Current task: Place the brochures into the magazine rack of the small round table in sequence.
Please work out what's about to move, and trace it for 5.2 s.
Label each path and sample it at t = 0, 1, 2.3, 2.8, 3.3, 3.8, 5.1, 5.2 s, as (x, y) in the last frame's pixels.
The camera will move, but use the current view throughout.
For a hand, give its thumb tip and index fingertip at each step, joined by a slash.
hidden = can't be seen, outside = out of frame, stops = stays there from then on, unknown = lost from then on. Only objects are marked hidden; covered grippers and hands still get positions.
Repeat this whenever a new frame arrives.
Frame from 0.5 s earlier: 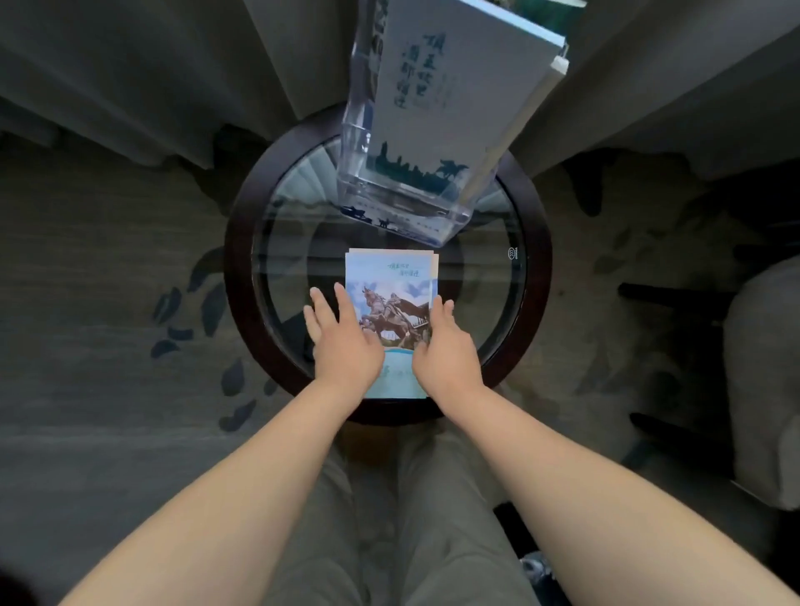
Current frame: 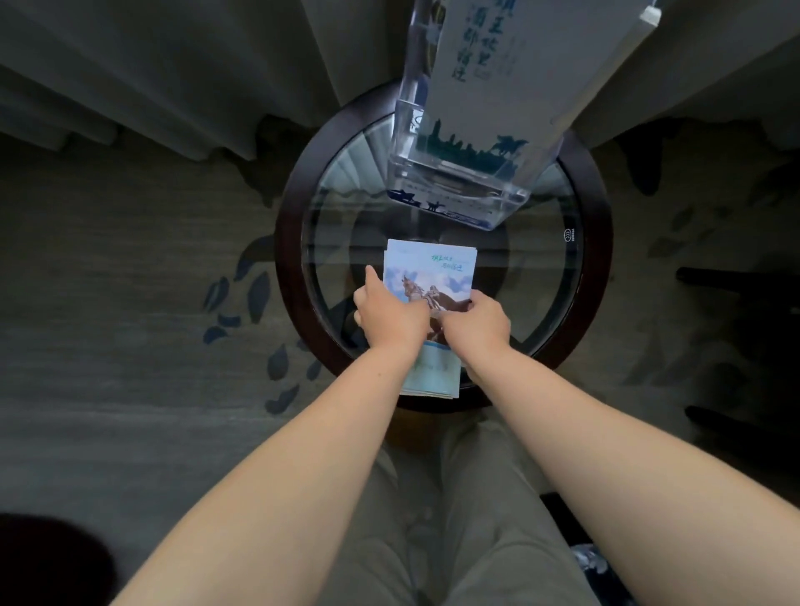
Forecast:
stack of brochures with horse statue cover: (428, 315) (445, 269) (519, 113) (510, 108) (495, 63) (473, 137) (473, 152) (473, 147)
left hand: (414, 301)/(366, 266) (408, 264)/(405, 181) (433, 38)/(479, 13) (441, 20)/outside (460, 272)/(471, 175) (478, 250)/(486, 177) (443, 228)/(442, 131) (439, 223)/(439, 123)
right hand: (443, 315)/(446, 300) (475, 266)/(471, 235) (601, 104)/(583, 2) (586, 44)/outside outside (557, 114)/(513, 68) (538, 211)/(522, 100) (542, 206)/(522, 95)

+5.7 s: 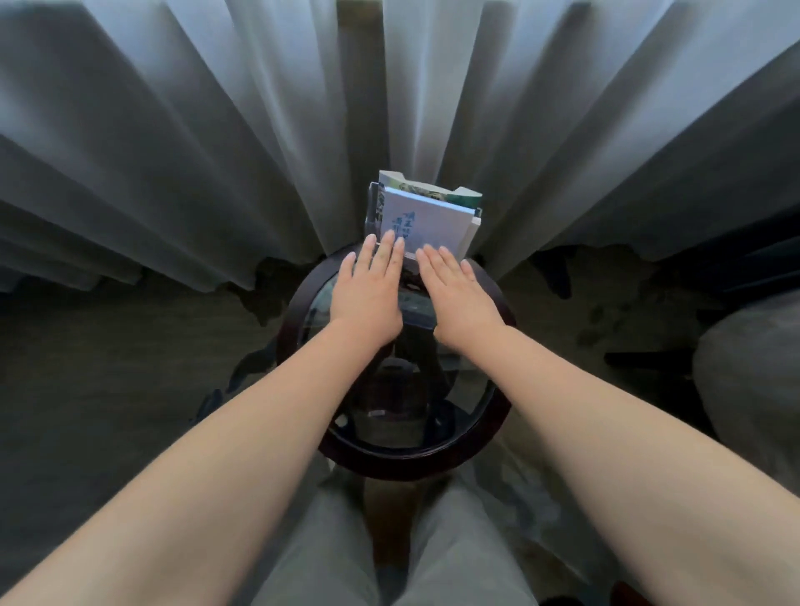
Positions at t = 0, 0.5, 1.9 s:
stack of brochures with horse statue cover: (410, 282) (408, 271) (420, 268)
left hand: (395, 299)/(396, 234) (363, 305)/(359, 236) (373, 312)/(366, 256)
right hand: (438, 321)/(423, 247) (447, 323)/(434, 245) (459, 325)/(457, 272)

